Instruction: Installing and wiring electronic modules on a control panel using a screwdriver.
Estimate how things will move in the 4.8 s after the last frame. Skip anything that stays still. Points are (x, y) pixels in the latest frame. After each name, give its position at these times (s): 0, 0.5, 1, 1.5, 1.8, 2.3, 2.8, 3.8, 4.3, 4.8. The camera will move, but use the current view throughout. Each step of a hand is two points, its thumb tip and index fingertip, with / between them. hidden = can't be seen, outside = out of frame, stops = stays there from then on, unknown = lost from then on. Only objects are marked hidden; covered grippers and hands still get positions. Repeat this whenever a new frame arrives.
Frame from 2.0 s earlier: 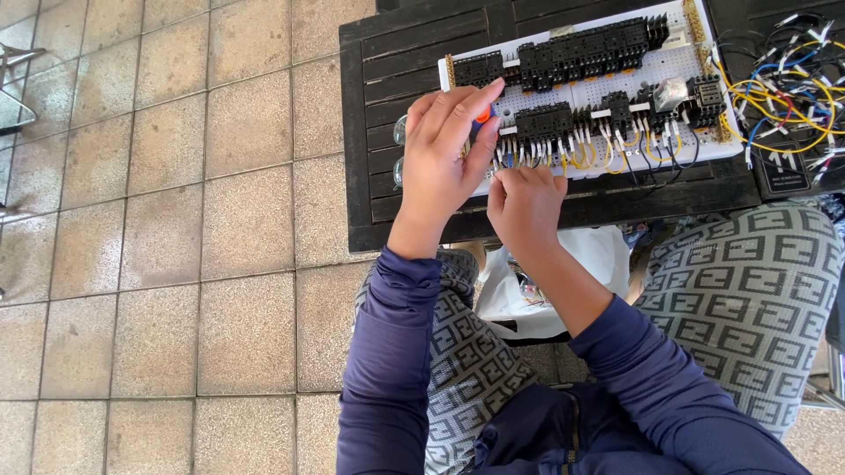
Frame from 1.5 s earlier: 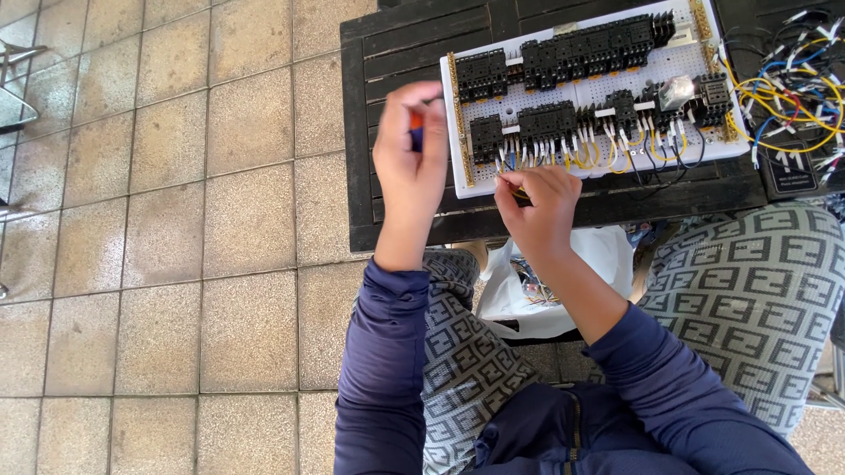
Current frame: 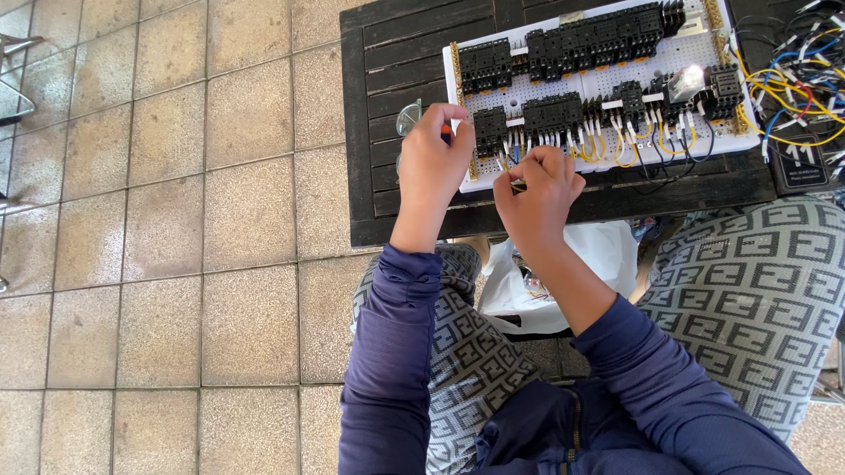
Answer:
orange and blue screwdriver: (449, 135) (463, 123) (481, 118) (488, 116) (490, 113) (491, 121) (489, 111) (484, 100) (485, 84) (494, 103)
left hand: (464, 126)/(466, 119) (469, 115)/(462, 62) (493, 111)/(470, 56) (466, 104)/(485, 61) (479, 102)/(482, 59) (513, 103)/(516, 77) (508, 101)/(510, 72) (495, 94)/(498, 61) (490, 84)/(492, 39) (505, 99)/(513, 52)

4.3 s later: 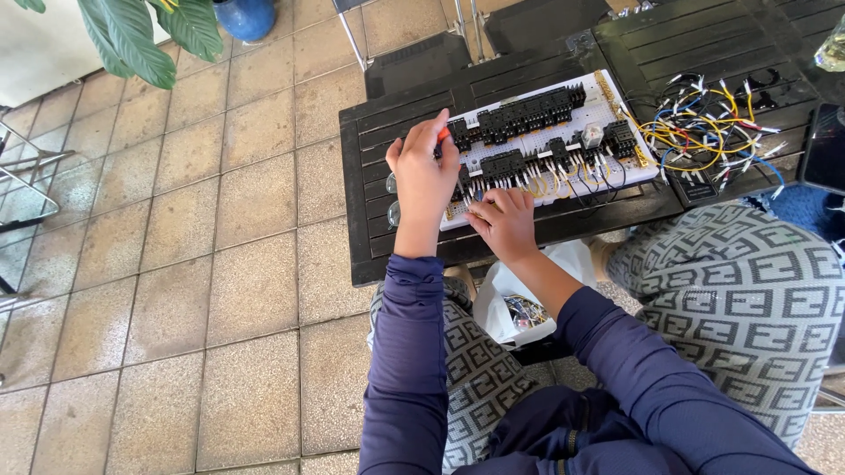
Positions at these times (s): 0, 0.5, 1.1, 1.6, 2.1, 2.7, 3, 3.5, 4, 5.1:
orange and blue screwdriver: (446, 141) (453, 152) (461, 164) (466, 153) (461, 157) (472, 159) (478, 160) (460, 162) (437, 155) (505, 215)
short yellow wire with white ends: hidden hidden hidden hidden hidden hidden hidden hidden (699, 63) (534, 205)
left hand: (450, 141)/(446, 112) (461, 149)/(461, 118) (459, 151)/(467, 117) (470, 149)/(472, 111) (461, 153)/(451, 124) (476, 159)/(472, 125) (483, 159)/(470, 124) (456, 153)/(431, 122) (439, 154)/(431, 116) (523, 207)/(518, 195)
right hand: (468, 211)/(471, 210) (469, 210)/(473, 209) (469, 214)/(474, 210) (564, 143)/(567, 126) (723, 113)/(712, 113) (693, 111)/(698, 114) (725, 79)/(723, 91) (684, 91)/(691, 97) (697, 59)/(699, 59) (550, 192)/(544, 198)

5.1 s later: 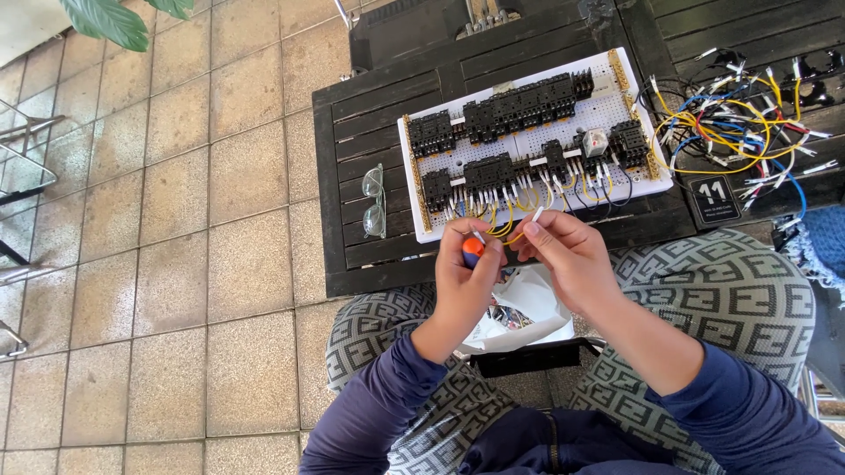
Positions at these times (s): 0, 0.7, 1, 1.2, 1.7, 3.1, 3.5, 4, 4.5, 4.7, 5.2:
orange and blue screwdriver: (474, 255) (443, 259) (442, 263) (430, 259) (479, 273) (420, 145) (397, 181) (436, 262) (509, 414) (487, 265) (468, 232)
short yellow wire with white ends: (508, 241) (483, 263) (484, 255) (476, 236) (504, 229) (479, 100) (554, 70) (590, 107) stops
left hand: (495, 245)/(489, 231) (470, 238)/(468, 237) (476, 244)/(468, 243) (467, 235)/(458, 237) (489, 243)/(477, 250) (424, 141)/(415, 121) (403, 152)/(393, 135) (556, 470)/(576, 473) (532, 439)/(555, 435) (472, 266)/(486, 247) (454, 191)/(456, 178)
right hand: (528, 226)/(522, 232) (498, 290)/(490, 288) (501, 254)/(483, 247) (488, 248)/(477, 245) (520, 235)/(516, 239) (474, 125)/(480, 118) (548, 111)/(548, 90) (616, 103)/(610, 92) (762, 42)/(772, 40) (719, 94)/(742, 95) (711, 106)/(713, 104)

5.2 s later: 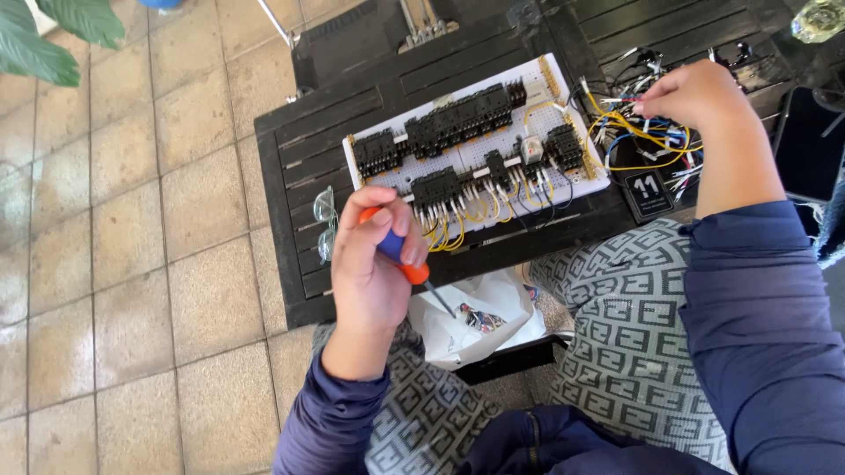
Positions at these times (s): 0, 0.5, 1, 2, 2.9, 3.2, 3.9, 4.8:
orange and blue screwdriver: (404, 260) (383, 265) (376, 268) (371, 267) (365, 270) (383, 272) (381, 285) (357, 303)
short red wire with white ends: (631, 102) (533, 104) stops
longer yellow wire with white ends: hidden hidden hidden hidden (655, 34) (562, 116) (395, 250) (402, 265)
left hand: (385, 220)/(386, 206) (363, 223)/(362, 218) (360, 228)/(357, 225) (352, 226)/(352, 222) (345, 228)/(343, 221) (389, 226)/(393, 210) (371, 232)/(382, 240) (331, 242)/(346, 242)
right hand: (636, 104)/(638, 102) (541, 102)/(535, 101) (661, 89)/(676, 90) (615, 94)/(604, 93) (679, 4)/(669, 11) (564, 89)/(557, 95) (409, 253)/(414, 259) (453, 239)/(453, 240)

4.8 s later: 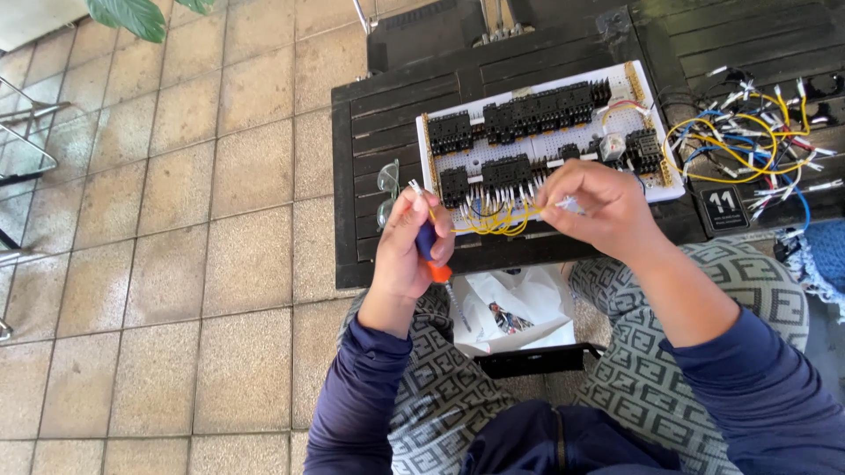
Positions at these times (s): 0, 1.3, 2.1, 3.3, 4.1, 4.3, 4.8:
orange and blue screwdriver: (433, 260) (421, 172) (428, 171) stops
longer yellow wire with white ends: (486, 228) (466, 261) (455, 258) (449, 252) hidden hidden hidden
left hand: (420, 197)/(432, 200) (417, 161)/(409, 140) (430, 165)/(424, 142) (443, 167)/(434, 136) (434, 167)/(424, 138) stops
right hand: (543, 210)/(544, 209) (470, 216)/(468, 210) (464, 212)/(465, 207) (464, 207)/(465, 211) (786, 89)/(792, 86) (695, 97)/(708, 87) (640, 108)/(642, 104)

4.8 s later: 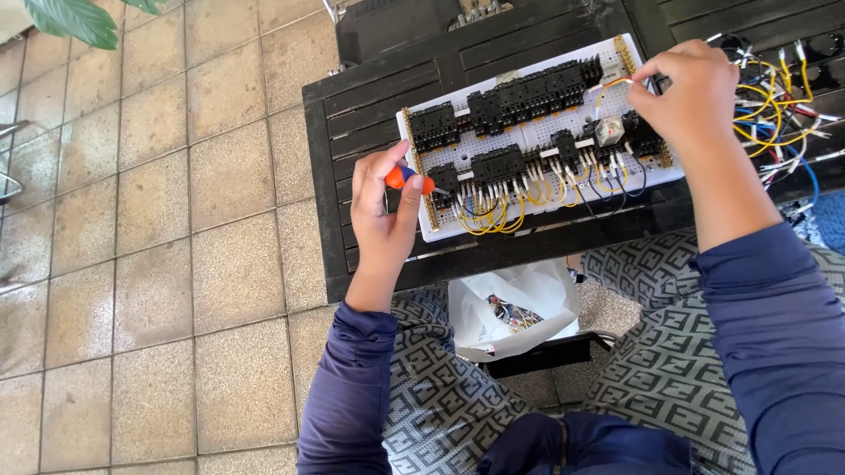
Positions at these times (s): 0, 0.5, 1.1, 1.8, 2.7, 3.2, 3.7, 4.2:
short yellow wire with white ends: (611, 83) (617, 50) (470, 240) (451, 248) (446, 242) (444, 240) hidden hidden
left hand: (417, 177)/(405, 148) (417, 179)/(406, 148) (424, 182)/(406, 143) (426, 185)/(407, 147) (431, 187)/(413, 151) (437, 187)/(418, 150) (413, 187)/(419, 159) (445, 178)/(439, 147)
right hand: (634, 88)/(635, 83) (645, 65)/(661, 64) (487, 221)/(486, 212) (460, 224)/(448, 200) (458, 213)/(460, 196) (457, 211)/(454, 195) (453, 210)/(453, 192) (458, 206)/(463, 207)

